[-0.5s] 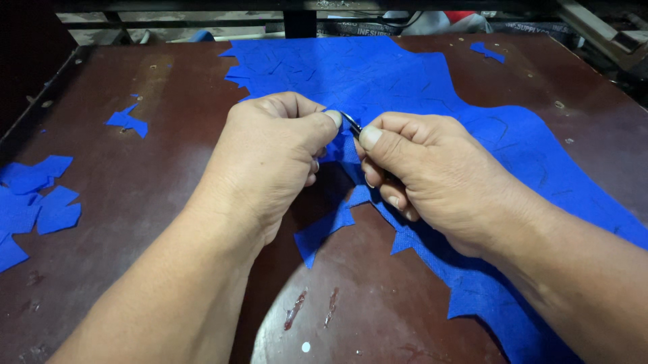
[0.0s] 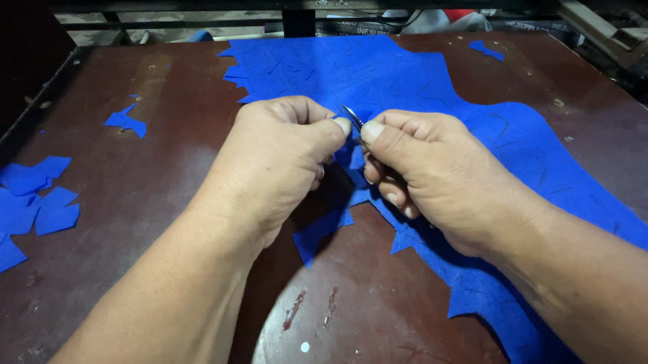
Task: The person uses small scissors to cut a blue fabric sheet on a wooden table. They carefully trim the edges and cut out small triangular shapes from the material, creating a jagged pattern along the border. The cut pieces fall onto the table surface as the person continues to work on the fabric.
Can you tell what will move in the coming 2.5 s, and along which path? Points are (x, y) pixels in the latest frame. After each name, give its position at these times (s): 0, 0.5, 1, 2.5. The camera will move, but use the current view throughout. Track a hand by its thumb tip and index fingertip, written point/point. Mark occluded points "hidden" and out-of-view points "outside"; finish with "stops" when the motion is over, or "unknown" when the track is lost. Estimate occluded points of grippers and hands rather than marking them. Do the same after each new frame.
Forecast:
small black scissors: (371, 148) (408, 151) (405, 159) (402, 169)
small blue fabric piece: (341, 125) (298, 102) (318, 118) (258, 115)
left hand: (345, 125)/(332, 140) (304, 103)/(291, 93) (331, 121)/(311, 98) (251, 127)/(265, 122)
right hand: (363, 125)/(374, 169) (401, 101)/(376, 127) (384, 105)/(367, 128) (375, 119)/(363, 135)

